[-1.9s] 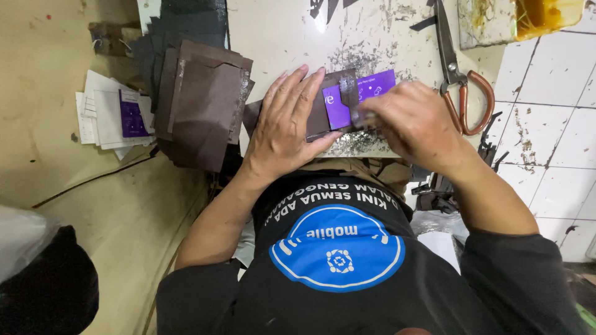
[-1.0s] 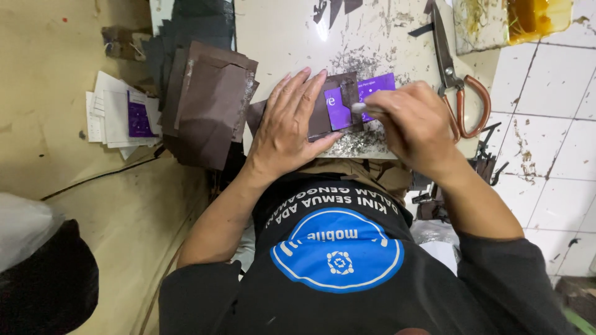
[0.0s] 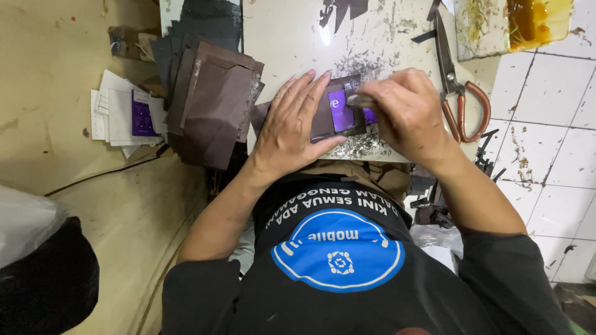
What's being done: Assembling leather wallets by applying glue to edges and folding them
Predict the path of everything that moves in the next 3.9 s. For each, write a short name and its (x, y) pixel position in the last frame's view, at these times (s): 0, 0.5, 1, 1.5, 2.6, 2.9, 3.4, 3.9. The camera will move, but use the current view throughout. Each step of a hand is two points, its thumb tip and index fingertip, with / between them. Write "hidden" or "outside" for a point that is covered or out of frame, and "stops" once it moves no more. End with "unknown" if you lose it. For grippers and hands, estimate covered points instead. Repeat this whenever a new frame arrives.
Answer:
purple card template: (346, 109) (346, 109) (370, 104) (369, 60) (326, 42) stops
white glue applicator stick: (361, 100) (354, 98) (560, 51) outside (368, 85) (369, 105) (401, 118) (317, 90)
left hand: (348, 142)/(326, 77) (339, 132)/(329, 73) (339, 133)/(339, 57) (334, 100)/(331, 96) (300, 93)/(298, 54) (300, 96)/(296, 53) (295, 88)/(288, 51) (290, 87)/(290, 53)
right hand: (365, 96)/(363, 89) (359, 103)/(358, 89) (581, 49)/(585, 39) outside (374, 79)/(371, 64) (373, 101)/(368, 88) (401, 117)/(402, 103) (317, 85)/(314, 77)

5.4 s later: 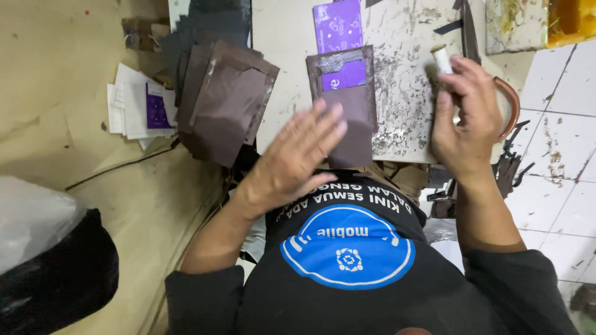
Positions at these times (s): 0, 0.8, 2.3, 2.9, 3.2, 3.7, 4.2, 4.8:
brown leather wallet panel: (345, 100) (343, 118) (340, 108) (337, 115) (343, 108) (346, 109) (360, 113) (362, 113)
white glue applicator stick: (444, 67) (423, 62) stops
left hand: (338, 179)/(342, 125) (324, 107)/(320, 108) (324, 93)/(312, 101) (313, 101)/(304, 79) (326, 122)/(337, 96) (324, 121)/(323, 93) (345, 117)/(358, 92) (383, 145)/(372, 74)
right hand: (444, 89)/(447, 75) (366, 111)/(370, 108) (361, 101)/(354, 83) (363, 104)/(357, 89) (354, 102)/(349, 77) (370, 97)/(370, 73) (380, 96)/(368, 80) (376, 85)/(374, 65)

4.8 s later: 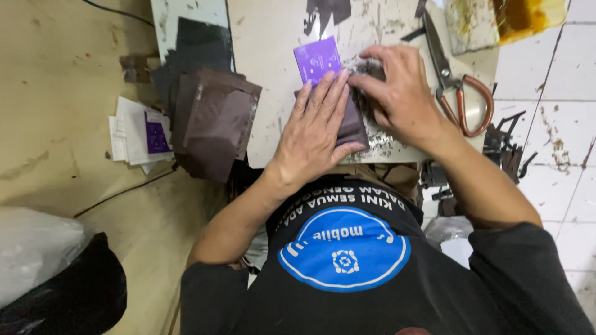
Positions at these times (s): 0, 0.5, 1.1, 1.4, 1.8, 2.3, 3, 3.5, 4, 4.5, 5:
brown leather wallet panel: (343, 119) (327, 120) (314, 130) (312, 137) (312, 137) (312, 137) (333, 122) (333, 115) stops
white glue applicator stick: (396, 67) (396, 67) (396, 67) (396, 67) (396, 67) (396, 67) outside outside (550, 7) (359, 69) (350, 71)
left hand: (368, 147)/(349, 82) (359, 209)/(368, 167) (287, 111)/(303, 83) (283, 113)/(275, 76) (246, 124)/(226, 101) (313, 111)/(284, 83) (315, 100)/(295, 78) (346, 126)/(346, 92) (345, 125)/(342, 93) (342, 127)/(335, 95) (341, 126)/(335, 96)
right hand: (355, 92)/(350, 74) (343, 101)/(346, 81) (297, 118)/(346, 70) (301, 144)/(317, 57) (266, 139)/(264, 65) (411, 59)/(421, 48) (588, 3)/outside outside (552, 8)/outside (368, 65)/(359, 49) (353, 64)/(347, 50)

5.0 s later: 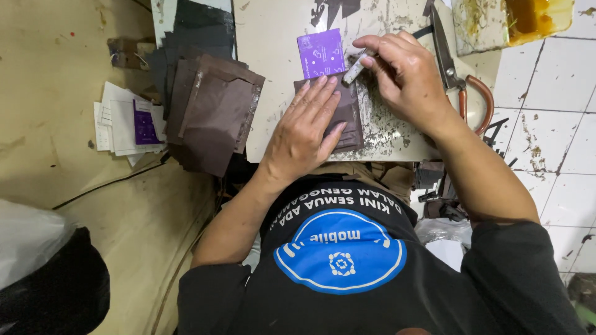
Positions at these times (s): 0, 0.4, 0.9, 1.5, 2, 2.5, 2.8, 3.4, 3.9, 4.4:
brown leather wallet panel: (337, 114) (337, 114) (337, 114) (337, 114) (337, 114) (334, 114) (340, 114) (344, 115) (349, 112) (344, 117)
purple card template: (321, 54) (321, 54) (321, 54) (321, 54) (321, 54) (308, 63) (299, 69) (291, 119) (289, 127) (289, 127)
white glue applicator stick: (358, 68) (359, 124) (399, 123) (301, 90) (317, 148) (433, 61) outside (495, 76) (389, 85) (384, 131)
left hand: (345, 124)/(340, 93) (343, 126)/(338, 92) (312, 113)/(303, 79) (283, 107)/(282, 79) (286, 108)/(282, 78) (298, 119)/(299, 91) (304, 112)/(308, 81) (291, 111)/(290, 80) (361, 126)/(363, 109) (363, 126)/(365, 113)
right hand: (362, 61)/(356, 46) (379, 112)/(354, 104) (401, 124)/(397, 104) (301, 78)/(291, 67) (316, 143)/(305, 135) unknown

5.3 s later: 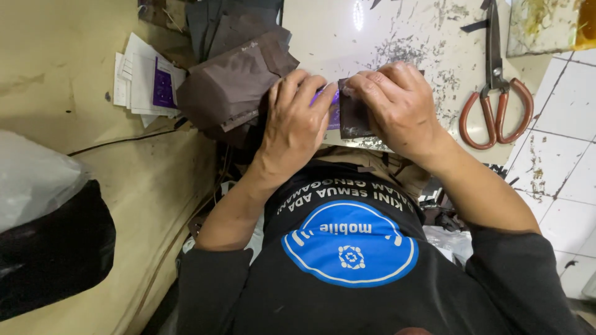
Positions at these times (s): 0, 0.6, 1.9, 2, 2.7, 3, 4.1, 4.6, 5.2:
white glue applicator stick: (350, 91) (421, 110) (453, 72) stops
brown lining sheet: hidden hidden (467, 140) (426, 142) (381, 91) (381, 88) (379, 90) (381, 88) (384, 95)
left hand: (326, 102)/(335, 83) (333, 101)/(336, 76) (416, 130)/(430, 124) (376, 137)/(393, 137) (351, 96)/(338, 106) (355, 95)/(337, 103) (354, 94)/(336, 101) (343, 98)/(327, 98) (348, 116)/(349, 95)
right hand: (354, 87)/(353, 80) (433, 115)/(437, 107) (448, 142)/(497, 115) (427, 148)/(466, 132) (411, 89)/(411, 84) (411, 87)/(410, 79) (410, 90)/(407, 79) (415, 89)/(415, 72) (387, 129)/(409, 72)

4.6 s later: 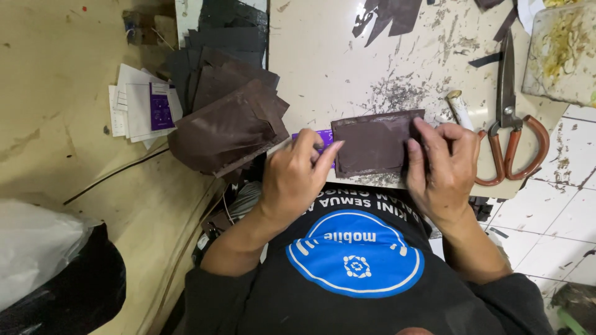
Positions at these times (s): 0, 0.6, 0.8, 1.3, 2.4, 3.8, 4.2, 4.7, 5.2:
brown leather wallet panel: (378, 142) (378, 142) (377, 145) (373, 141) (392, 209) (392, 209) (392, 209) (385, 187) (393, 198)
purple card template: (319, 141) (319, 141) (313, 150) (299, 155) (309, 116) stops
brown lining sheet: (376, 146) (380, 153) (381, 162) (373, 159) (392, 210) (392, 210) (392, 210) (385, 187) (394, 198)
left hand: (339, 146)/(321, 146) (344, 167)/(344, 145) (329, 172)/(314, 134) (290, 165)/(277, 148) (339, 190)/(343, 174) (422, 211)/(435, 145) (336, 160)/(329, 131) (358, 155)/(357, 135) (362, 177)/(352, 146)
right hand: (415, 139)/(416, 121) (385, 178)/(409, 121) (419, 156)/(434, 123) (420, 146)/(409, 115) (353, 154)/(348, 70) outside (426, 176)/(441, 104) (428, 158)/(446, 130) (423, 168)/(436, 140)

